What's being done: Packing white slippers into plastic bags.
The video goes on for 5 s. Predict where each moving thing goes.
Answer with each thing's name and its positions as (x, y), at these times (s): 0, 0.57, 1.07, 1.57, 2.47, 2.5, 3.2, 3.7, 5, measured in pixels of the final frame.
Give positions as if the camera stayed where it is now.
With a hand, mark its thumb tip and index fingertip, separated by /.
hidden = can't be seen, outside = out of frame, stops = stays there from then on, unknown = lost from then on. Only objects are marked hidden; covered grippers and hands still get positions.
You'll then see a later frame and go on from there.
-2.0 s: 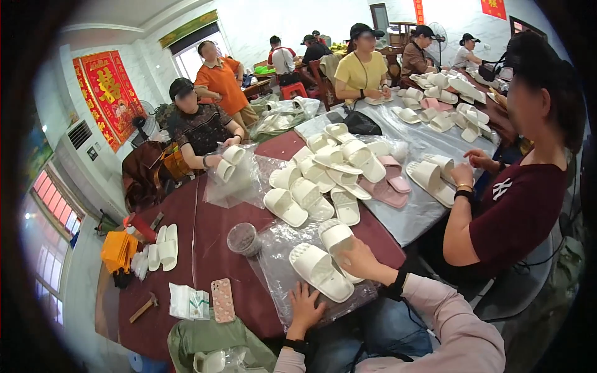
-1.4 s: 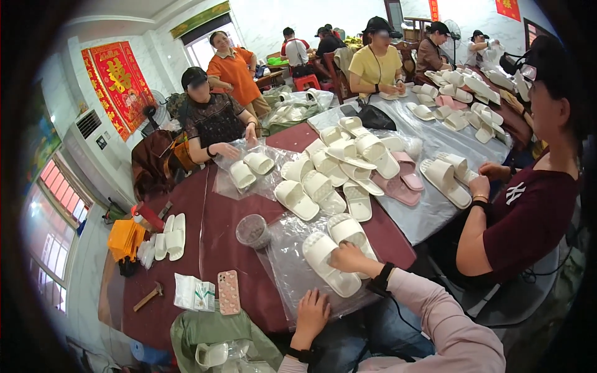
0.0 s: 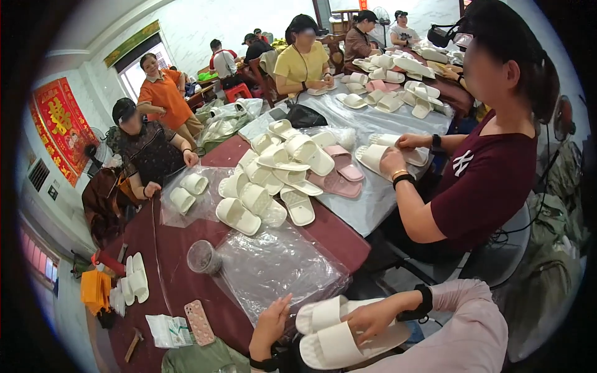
pair of white slippers: (351, 333) (330, 300) (312, 290) (301, 269) (290, 273) (289, 273) (290, 274) (294, 275) (292, 284)
clear plastic bag: (280, 270) (276, 274) (283, 274) (293, 262) (306, 281) (307, 280) (307, 283) (308, 284) (301, 289)
left hand: (287, 308)/(288, 295) (300, 307)/(298, 289) (314, 309)/(312, 291) (341, 321)/(343, 302) (305, 311)/(309, 304) (305, 311)/(308, 304) (304, 310)/(305, 302) (310, 311)/(310, 301) (337, 320)/(334, 313)
right hand: (361, 344)/(342, 339) (326, 326)/(320, 312) (311, 312)/(315, 305) (300, 288)/(301, 279) (300, 295)/(293, 283) (304, 300)/(296, 285) (355, 267)/(352, 263) (352, 278)/(351, 281) (323, 318)/(318, 304)

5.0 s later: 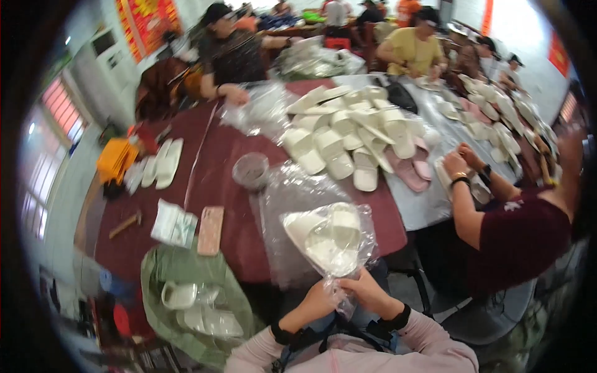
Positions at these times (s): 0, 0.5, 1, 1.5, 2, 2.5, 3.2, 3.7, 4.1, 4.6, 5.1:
pair of white slippers: (328, 238) (285, 262) (209, 290) (188, 324) (200, 328) (217, 324) hidden hidden hidden hidden hidden
clear plastic bag: (332, 247) (299, 266) (218, 297) (197, 329) (203, 331) (219, 326) hidden hidden hidden hidden hidden
green woven sack: (198, 303) (198, 303) (185, 314) (194, 312) (190, 308) (199, 303) (199, 279) stops
left hand: (344, 293)/(344, 285) (306, 320)/(306, 301) (193, 337)/(163, 338) (190, 346)/(189, 348) (167, 341)/(164, 343) (171, 323)/(153, 327) (312, 250)/(303, 232) (312, 252)/(305, 233) (315, 252)/(307, 233) stops
right hand: (336, 285)/(336, 269) (329, 291)/(321, 270) (275, 325)/(256, 307) (231, 338)/(210, 326) (229, 345)/(207, 335) (238, 315)/(226, 305) (330, 243)/(329, 228) (332, 233)/(332, 221) (353, 181)/(361, 162) (355, 163)/(355, 154) (358, 156)/(356, 150)

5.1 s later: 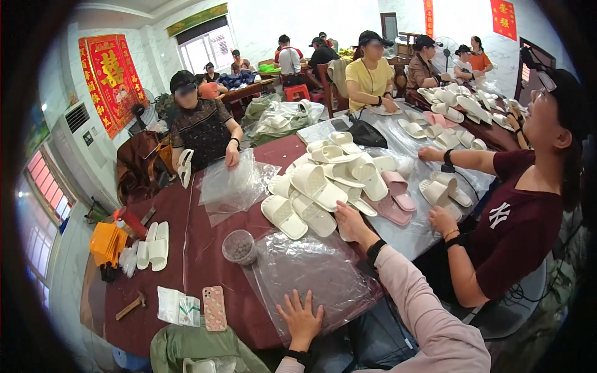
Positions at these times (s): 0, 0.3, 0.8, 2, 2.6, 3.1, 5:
pair of white slippers: (317, 187) (325, 192) (313, 204) (325, 280) (335, 272) (339, 274) (373, 322)
right hand: (337, 208)/(335, 202) (344, 207)/(347, 205) (346, 225)/(334, 217) (364, 290)/(356, 287) (346, 276)/(339, 260) (340, 274)/(337, 270) (377, 323)/(372, 318)

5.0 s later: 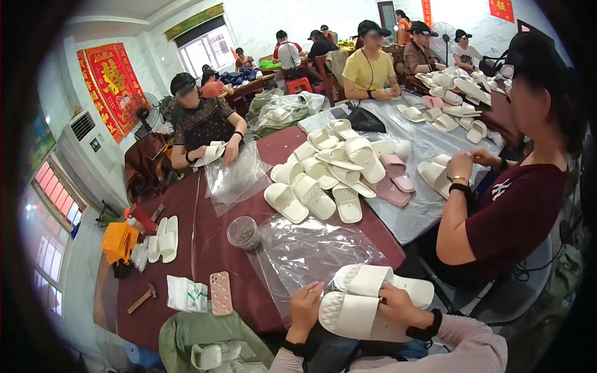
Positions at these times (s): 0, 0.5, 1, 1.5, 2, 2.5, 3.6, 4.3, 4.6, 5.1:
pair of white slippers: (373, 302) (380, 294) (361, 283) (350, 273) (342, 263) (333, 260) (325, 259) (319, 256) (318, 278) (319, 262)
clear plastic bag: (312, 263) (322, 266) (326, 262) (329, 250) (327, 258) (331, 258) (331, 261) (324, 263) (321, 277) (332, 264)
left hand: (321, 292)/(322, 284) (340, 298)/(345, 287) (355, 303)/(358, 294) (341, 298)/(324, 284) (329, 299)/(318, 279) (331, 304)/(312, 284) (328, 313)/(314, 297) (328, 308)/(320, 294) (351, 315)/(353, 300) (232, 366)/(204, 359)
right hand: (379, 304)/(373, 299) (379, 297)/(384, 296) (364, 292)/(369, 291) (352, 281)/(355, 277) (344, 262)/(348, 256) (352, 287)/(349, 273) (352, 298)/(338, 289) (347, 318)/(341, 303) (355, 296)/(360, 267) (377, 269)/(378, 253)

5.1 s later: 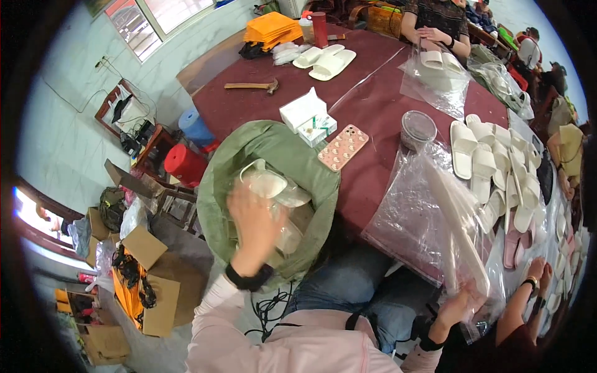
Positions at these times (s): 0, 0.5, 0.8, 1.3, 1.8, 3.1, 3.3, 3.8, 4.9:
pair of white slippers: (457, 228) (287, 200) (259, 201) (278, 230) hidden hidden hidden hidden hidden
clear plastic bag: (459, 241) (297, 201) (268, 209) (280, 231) hidden hidden hidden hidden hidden
pair of white slippers: hidden hidden hidden (534, 199) (534, 199) (534, 199) (535, 201) (541, 212) hidden
green woven sack: (269, 200) (260, 204) (259, 196) (259, 191) (333, 198) stops
left hand: (283, 213)/(269, 186) (198, 200)/(191, 196) (202, 195)/(197, 195) (207, 190)/(193, 186) (361, 211)/(370, 186) (410, 240)/(418, 223) stops
right hand: (469, 284)/(480, 274) (316, 219)/(311, 213) (286, 234)/(289, 215) (306, 238)/(303, 217) (411, 224)/(415, 208) (503, 225)/(501, 220) (503, 225)/(502, 223) (500, 225)/(499, 220) (530, 238)/(531, 224)

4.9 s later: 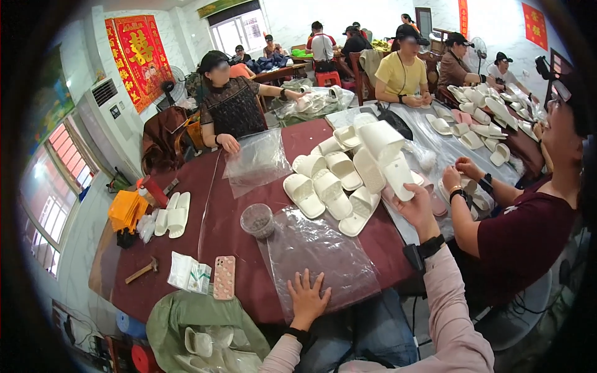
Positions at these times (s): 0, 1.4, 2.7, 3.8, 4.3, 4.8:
pair of white slippers: (384, 160) (328, 263) (359, 321) (356, 334) (376, 315) (372, 298)
clear plastic bag: (319, 261) (319, 261) (323, 258) (326, 256) (337, 260) (348, 267)
left hand: (330, 290)/(322, 274) (330, 293)/(321, 276) (314, 310)/(315, 294) (307, 296)/(312, 286) (324, 304)/(328, 289) (343, 314)/(347, 296)
right hand: (408, 186)/(399, 177) (347, 284)/(348, 269) (366, 337)/(351, 317) (360, 353)/(342, 334) (362, 334)/(356, 314) (352, 321)/(353, 302)

